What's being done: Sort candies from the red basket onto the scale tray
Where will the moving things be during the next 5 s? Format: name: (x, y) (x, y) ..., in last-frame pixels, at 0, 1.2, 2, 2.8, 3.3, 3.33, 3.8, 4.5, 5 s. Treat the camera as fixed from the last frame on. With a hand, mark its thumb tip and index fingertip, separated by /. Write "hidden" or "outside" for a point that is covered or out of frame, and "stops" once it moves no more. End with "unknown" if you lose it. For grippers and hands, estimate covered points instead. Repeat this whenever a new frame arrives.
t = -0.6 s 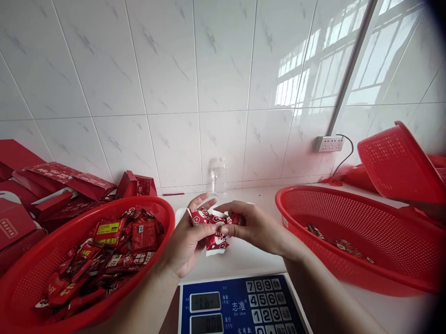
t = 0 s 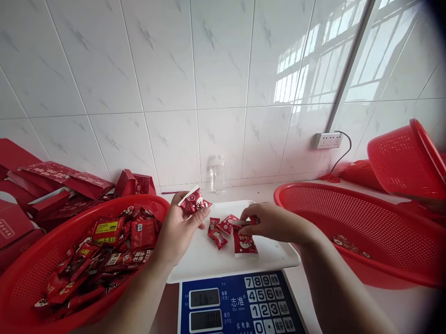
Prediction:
red polka-dot candy packet: (194, 201) (210, 225) (213, 229) (213, 229) (213, 226) (213, 226) (216, 223) (209, 230) (209, 230)
red candy packet with white edges: (244, 239) (244, 240) (238, 241) (232, 238) (230, 235) (230, 235) (235, 232) (235, 236) (235, 236)
small red wrapped candy: (218, 238) (218, 238) (228, 246) (227, 248) (227, 248) (228, 247) (229, 251) stops
left hand: (210, 207)/(201, 195) (213, 233)/(219, 224) (221, 239)/(219, 227) (213, 239)/(216, 243) (220, 245)/(219, 241) (220, 245)/(219, 240) (221, 248)/(223, 234) (152, 235)/(153, 241) (115, 254)/(115, 252)
right hand: (242, 229)/(242, 225) (244, 231)/(230, 224) (235, 231)/(222, 222) (243, 233)/(241, 245) (238, 232)/(237, 243) (238, 231)/(237, 242) (236, 230)/(234, 239) (231, 224)/(228, 223) (231, 226)/(227, 219)

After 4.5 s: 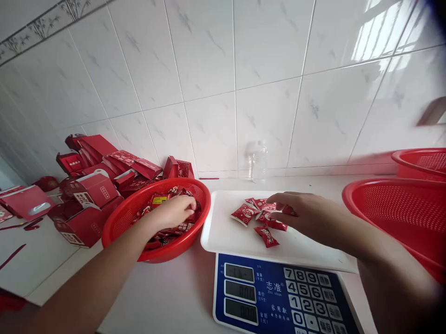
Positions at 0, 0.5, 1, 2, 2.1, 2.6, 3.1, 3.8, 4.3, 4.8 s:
square red packet with gold edges: hidden hidden hidden hidden hidden (154, 219) (204, 199) (274, 223) (273, 223) (268, 225)
small red candy with yellow label: hidden hidden hidden hidden hidden hidden hidden (229, 205) (252, 194) (248, 223)
small bright red and white candy: hidden hidden hidden hidden hidden (285, 215) (275, 212) (294, 213) (305, 185) hidden
left hand: (192, 210)/(193, 215) (166, 219)/(166, 219) (161, 220)/(156, 218) (144, 228)/(148, 222) (144, 227)/(149, 222) (158, 223)/(158, 209) (206, 196)/(205, 195) (242, 206)/(240, 195) (257, 199)/(255, 188) (255, 225)/(262, 220)
right hand: (271, 211)/(267, 210) (270, 213)/(265, 206) (269, 213)/(264, 206) (266, 215)/(262, 210) (266, 216)/(262, 211) (267, 216)/(262, 211) (257, 213)/(251, 210) (283, 214)/(289, 224) (285, 183)/(285, 189) (277, 216)/(275, 221)

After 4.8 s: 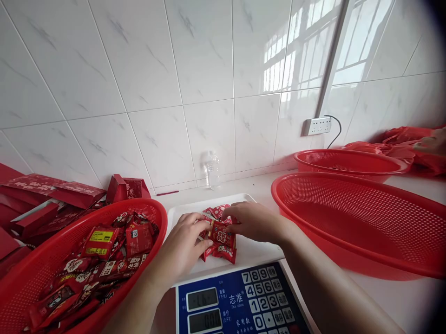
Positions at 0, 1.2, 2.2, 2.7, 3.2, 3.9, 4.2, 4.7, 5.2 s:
square red packet with gold edges: (222, 238) hidden (216, 237) (217, 240) (215, 244) (216, 246) (217, 244) (220, 243) hidden
small bright red and white candy: hidden hidden (159, 210) (141, 216) (136, 221) (143, 222) (147, 223) (156, 225) (162, 227)
left hand: (212, 240)/(218, 232) (207, 212)/(215, 208) (152, 194)/(159, 188) (136, 195)/(143, 190) (129, 199)/(141, 194) (138, 200)/(147, 196) (143, 201)/(153, 196) (152, 203)/(162, 200) (157, 205)/(169, 202)
right hand: (230, 225)/(229, 230) (189, 256)/(179, 202) (215, 233)/(208, 181) (212, 269)/(196, 224) (199, 226)/(198, 206) (207, 232)/(206, 216) (201, 232)/(200, 214) (200, 230)/(202, 213) (200, 242)/(196, 223)

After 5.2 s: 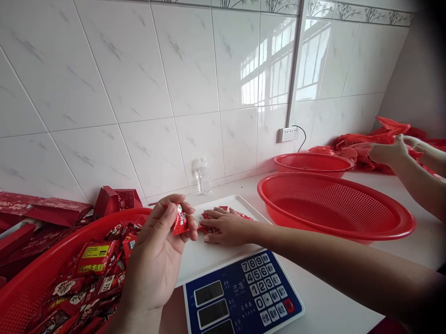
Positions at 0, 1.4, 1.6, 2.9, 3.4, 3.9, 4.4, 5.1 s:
red polka-dot candy packet: (198, 227) (198, 227) (198, 227) (198, 227) (198, 227) (198, 227) (208, 221) (237, 203)
red candy packet with white edges: hidden hidden hidden (233, 236) (247, 224) (279, 221) (310, 218) hidden
small bright red and white candy: (180, 221) (179, 221) (173, 222) hidden hidden (134, 224) (155, 221) (151, 221)
right hand: (202, 242)/(195, 226) (194, 249)/(189, 224) (191, 251)/(187, 237) (236, 235)/(219, 230) (247, 215)/(231, 217) unknown

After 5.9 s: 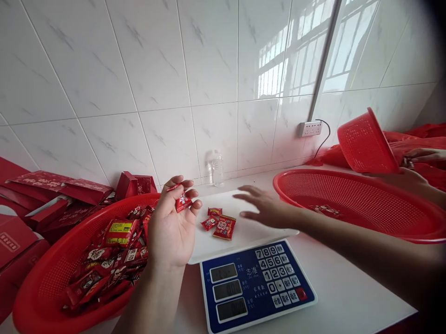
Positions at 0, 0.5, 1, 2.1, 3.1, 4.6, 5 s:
small bright red and white candy: (183, 201) (182, 202) (187, 203) (220, 203) (234, 204) (236, 218) (236, 218)
long red snack packet: hidden hidden hidden hidden hidden (138, 217) (211, 204)
left hand: (183, 187)/(181, 180) (181, 185)/(180, 180) (188, 190)/(187, 180) (216, 191)/(217, 188) (230, 199)/(225, 184) (145, 231)/(139, 228) (205, 221)/(204, 215)
right hand: (240, 214)/(233, 197) (207, 231)/(203, 224) (258, 192)/(257, 192) (219, 201)/(221, 212) (230, 205)/(233, 214) (236, 189)/(230, 169) (226, 199)/(217, 188)

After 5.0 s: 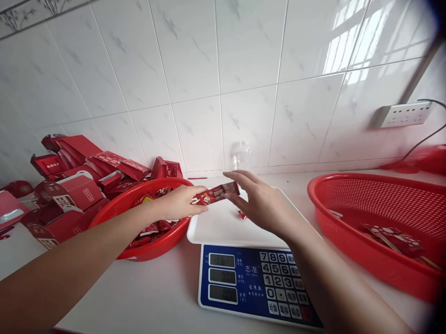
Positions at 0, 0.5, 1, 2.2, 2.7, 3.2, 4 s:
long red snack packet: (215, 194) (250, 185) (272, 219) (266, 224) (257, 225) stops
dark red packet with white lettering: hidden (218, 209) (225, 214) (236, 214) (234, 216) (227, 219) (227, 219)
left hand: (208, 208)/(210, 203) (230, 186)/(228, 186) (229, 211)/(230, 197) (247, 220)/(252, 215) (242, 221)/(242, 201) (156, 234)/(160, 223) (160, 217)/(159, 211)
right hand: (230, 192)/(225, 180) (264, 180)/(262, 183) (256, 196)/(257, 199) (257, 207)/(245, 198) (251, 207)/(238, 200) (246, 205)/(238, 193) (244, 208)/(237, 195)

